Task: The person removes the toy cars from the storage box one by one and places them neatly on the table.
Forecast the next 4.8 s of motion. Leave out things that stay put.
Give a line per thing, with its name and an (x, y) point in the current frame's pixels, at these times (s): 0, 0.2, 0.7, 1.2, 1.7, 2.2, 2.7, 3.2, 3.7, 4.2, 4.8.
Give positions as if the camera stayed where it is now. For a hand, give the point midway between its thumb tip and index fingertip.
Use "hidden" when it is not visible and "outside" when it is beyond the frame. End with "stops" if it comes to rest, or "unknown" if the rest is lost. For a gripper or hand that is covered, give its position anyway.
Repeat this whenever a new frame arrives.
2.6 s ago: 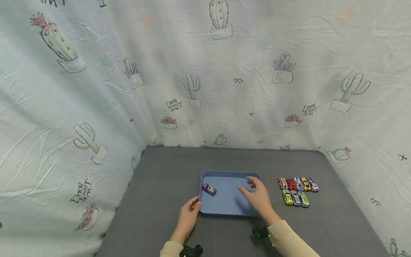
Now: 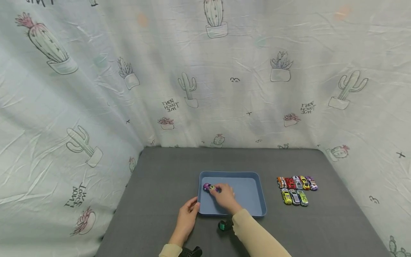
purple and green toy car: (212, 188) (214, 187) (222, 181) (241, 178) (258, 177) (274, 179) (288, 183) (306, 189) (314, 194) (313, 196) (313, 198)
right hand: (210, 191) (212, 190) (220, 183) (238, 182) (256, 180) (272, 181) (288, 184) (307, 191) (315, 196) (317, 199) (316, 199)

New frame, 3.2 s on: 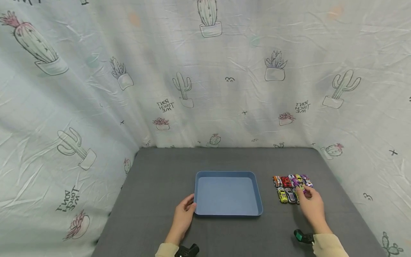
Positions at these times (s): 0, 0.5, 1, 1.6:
purple and green toy car: (302, 188) (309, 192) (309, 195) (309, 196)
right hand: (302, 189) (311, 194) (312, 197) (311, 198)

